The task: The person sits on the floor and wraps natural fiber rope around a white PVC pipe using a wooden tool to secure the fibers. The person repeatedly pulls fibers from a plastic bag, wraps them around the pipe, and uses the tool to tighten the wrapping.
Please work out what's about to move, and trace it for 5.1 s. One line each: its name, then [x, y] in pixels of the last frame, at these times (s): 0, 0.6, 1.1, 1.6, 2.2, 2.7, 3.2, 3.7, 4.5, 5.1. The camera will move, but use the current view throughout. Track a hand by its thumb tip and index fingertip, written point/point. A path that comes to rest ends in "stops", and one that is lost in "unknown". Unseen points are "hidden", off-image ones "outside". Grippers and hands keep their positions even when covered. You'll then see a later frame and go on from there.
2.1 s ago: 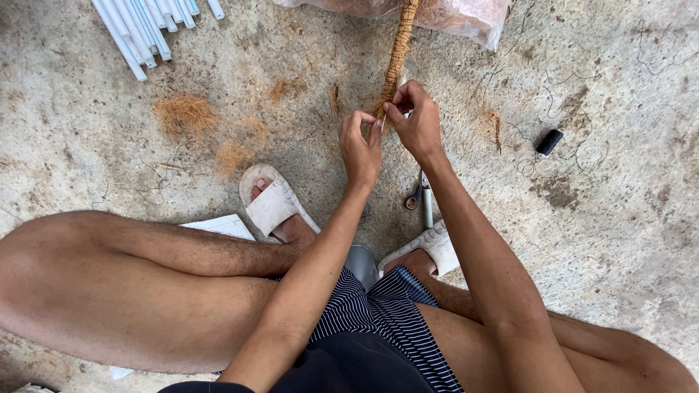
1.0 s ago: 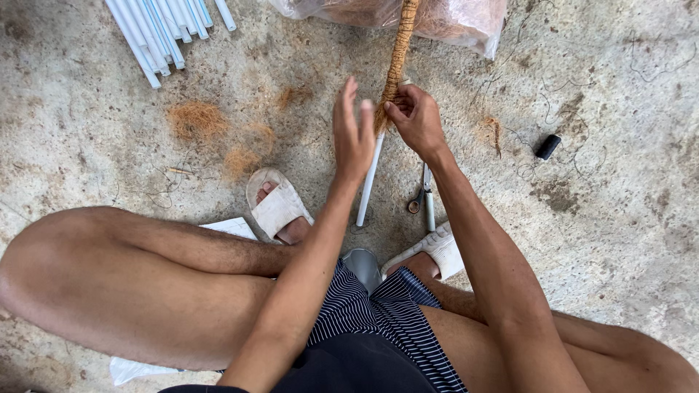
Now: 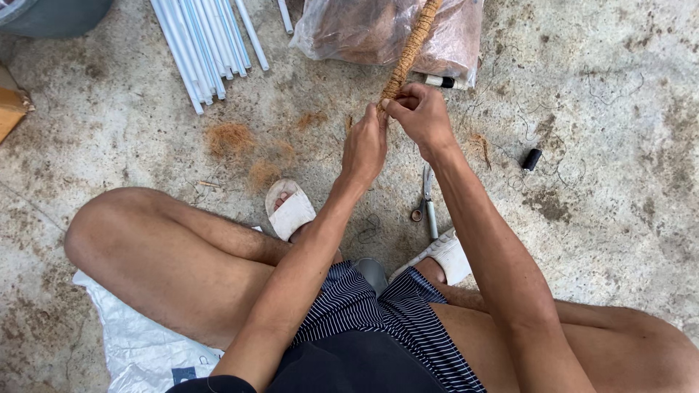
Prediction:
white PVC pipe wrapped in coconut fiber: [391, 92] [370, 89] [340, 78] [248, 60] [211, 67] [53, 91] [51, 127] [77, 123] [153, 122] [194, 117]
cream tube spool of black thread: [446, 82] [459, 69] [459, 74] [562, 107] [494, 241] [538, 139] [495, 125] [490, 108] [459, 125] [421, 140]
left hand: [387, 115]/[382, 114] [365, 106]/[372, 123] [335, 90]/[352, 105] [233, 72]/[268, 82] [198, 68]/[242, 62] [56, 129]/[112, 112] [53, 167]/[122, 143] [94, 172]/[168, 156] [163, 166]/[222, 150] [202, 158]/[250, 144]
right hand: [386, 103]/[388, 96] [442, 98]/[447, 72] [453, 87]/[445, 86] [533, 112]/[541, 141] [482, 183]/[469, 208] [565, 56]/[531, 93] [509, 78]/[480, 89] [505, 58]/[456, 76] [449, 95]/[447, 87] [415, 116]/[414, 114]

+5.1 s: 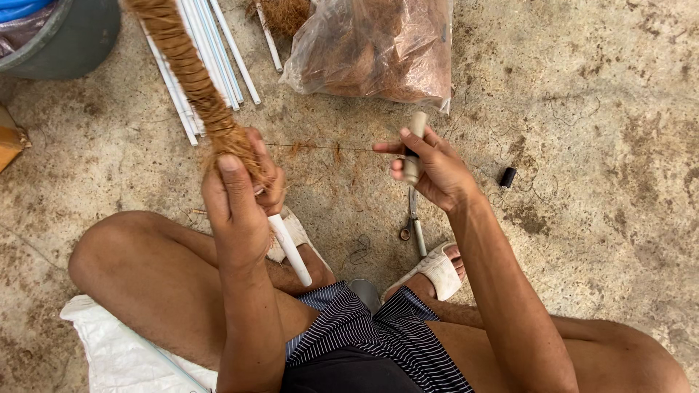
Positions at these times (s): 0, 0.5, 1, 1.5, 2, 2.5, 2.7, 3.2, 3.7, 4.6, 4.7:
white PVC pipe wrapped in coconut fiber: [221, 126] [234, 126] [265, 129] [239, 121] [281, 126] [288, 139] [271, 152] [225, 193] [446, 191] [460, 314] [451, 310]
cream tube spool of black thread: [414, 148] [399, 152] [400, 155] [455, 140] [508, 228] [427, 182] [408, 203] [433, 358] [470, 350] [568, 321] [569, 369]
left hand: [227, 160]/[267, 151] [238, 159]/[274, 151] [264, 164]/[302, 158] [239, 148]/[277, 134] [277, 150]/[315, 144] [277, 165]/[304, 181] [273, 185]/[287, 206] [253, 217]/[263, 249] [418, 209]/[415, 213] [416, 329]/[403, 307] [417, 316]/[417, 293]
right hand: [406, 132]/[404, 131] [399, 136]/[392, 136] [399, 133]/[381, 144] [423, 138]/[417, 139] [427, 219]/[446, 245] [405, 184]/[410, 195] [406, 215]/[410, 211] [415, 340]/[414, 350] [467, 351]/[423, 326] [494, 348]/[535, 359] [489, 379]/outside

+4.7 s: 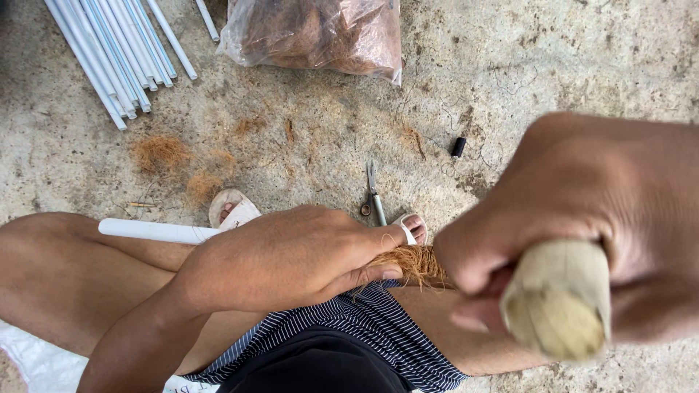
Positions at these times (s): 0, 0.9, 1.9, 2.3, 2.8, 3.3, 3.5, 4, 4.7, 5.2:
white PVC pipe wrapped in coconut fiber: [428, 265] [446, 291] [486, 315] [466, 281] [479, 328] [435, 222] [399, 143] [375, 159] [369, 170] [365, 172]
cream tube spool of black thread: [555, 293] [629, 215] [579, 125] [668, 247] [603, 152] [455, 139] [464, 174] [425, 225] [395, 227] [378, 228]
left hand: [396, 275]/[392, 255] [399, 311]/[387, 279] [437, 380]/[430, 275] [410, 304]/[431, 256] [399, 329]/[437, 292] [379, 254]/[377, 219] [364, 180]/[370, 177] [355, 186]/[374, 190] [352, 189]/[365, 199] [355, 190]/[356, 178]
right hand: [481, 318]/[543, 320] [532, 291]/[570, 278] [499, 206]/[551, 206] [511, 307]/[579, 297] [529, 250]/[579, 239] [414, 181]/[441, 190] [422, 187]/[448, 214] [392, 233]/[397, 228] [364, 225]/[377, 232] [353, 226]/[363, 233]

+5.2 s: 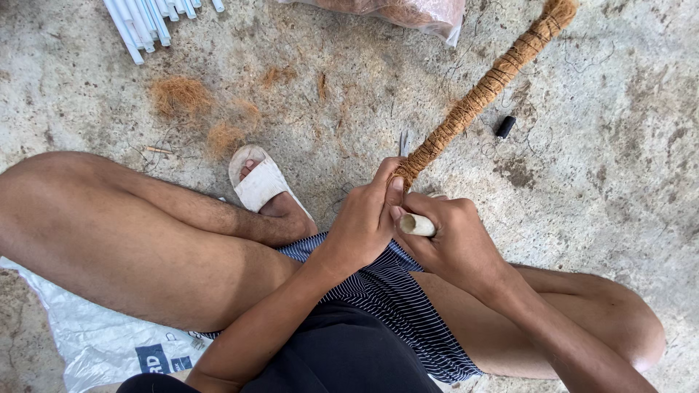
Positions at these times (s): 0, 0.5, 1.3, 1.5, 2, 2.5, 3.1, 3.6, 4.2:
white PVC pipe wrapped in coconut fiber: [418, 159] [413, 163] [424, 166] [455, 209] [502, 334] [503, 349] [405, 155] [404, 155] [387, 163]
cream tube spool of black thread: [421, 226] [426, 229] [431, 244] [455, 281] [517, 280] [533, 236] [480, 175] [477, 152] [480, 137]
left hand: [404, 180]/[405, 162] [402, 193]/[399, 164] [403, 181]/[402, 193] [432, 214]/[423, 216] [461, 322]/[437, 300] [458, 348]/[436, 333] [380, 167]/[398, 206] [381, 160]/[391, 201] [369, 161]/[373, 207]
right hand: [393, 218]/[401, 226] [398, 225]/[406, 230] [409, 247]/[411, 236] [478, 289]/[472, 286] [511, 342]/[501, 326] [496, 307]/[520, 306] [440, 185]/[437, 209] [434, 158]/[449, 196] [440, 157]/[451, 187]

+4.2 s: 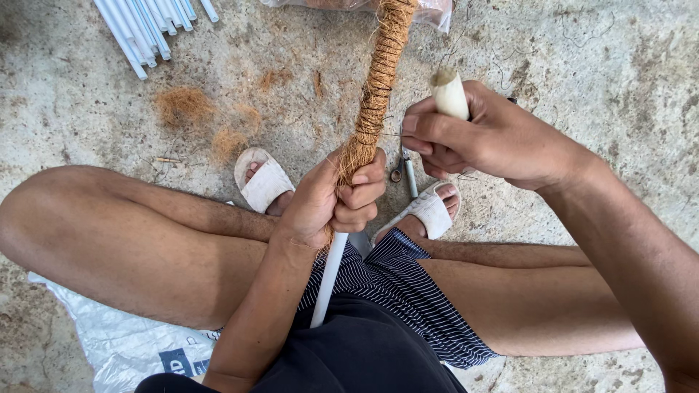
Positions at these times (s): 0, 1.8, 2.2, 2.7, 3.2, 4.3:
white PVC pipe wrapped in coconut fiber: [364, 140] [548, 302] [491, 328] [457, 252] [419, 124] [416, 136]
cream tube spool of black thread: [452, 104] [425, 304] [408, 232] [441, 185] [457, 135] [448, 146]
left hand: [346, 138]/[354, 184] [502, 266]/[480, 282] [434, 314]/[429, 360] [413, 253]/[411, 293] [392, 149]/[394, 154] [387, 168]/[400, 181]
right hand: [414, 128]/[430, 158] [448, 357]/[466, 349] [411, 291]/[435, 289] [421, 231]/[436, 243] [409, 145]/[428, 170] [407, 154]/[423, 176]

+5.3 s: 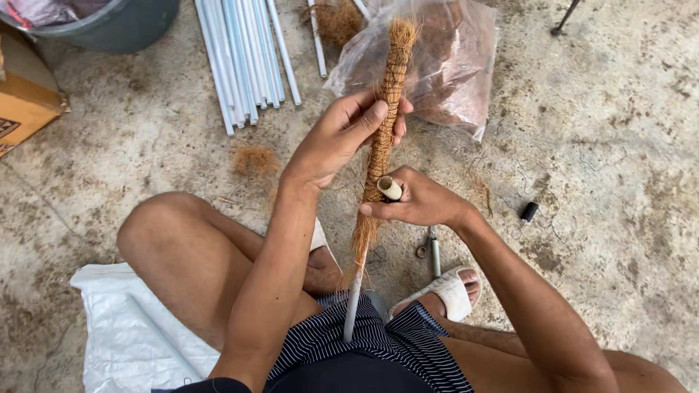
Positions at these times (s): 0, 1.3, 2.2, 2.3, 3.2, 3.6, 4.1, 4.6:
white PVC pipe wrapped in coconut fiber: [375, 183] [400, 156] [416, 176] [414, 174] [388, 154] [391, 153] [399, 146] [393, 150]
cream tube spool of black thread: [391, 190] [428, 153] [460, 181] [455, 178] [411, 157] stops
left hand: [387, 111]/[406, 106] [374, 208]/[367, 195] [385, 201]/[372, 189] [383, 197]/[371, 189] [371, 184]/[363, 177] [380, 190]/[370, 171] [384, 184]/[383, 164] [384, 186]/[375, 174]
right hand: [365, 213]/[384, 214] [400, 173]/[406, 154] [415, 196]/[411, 183] [411, 197]/[407, 185] [377, 167]/[395, 183] [378, 159]/[383, 177] [386, 149]/[390, 173] [378, 162]/[386, 176]

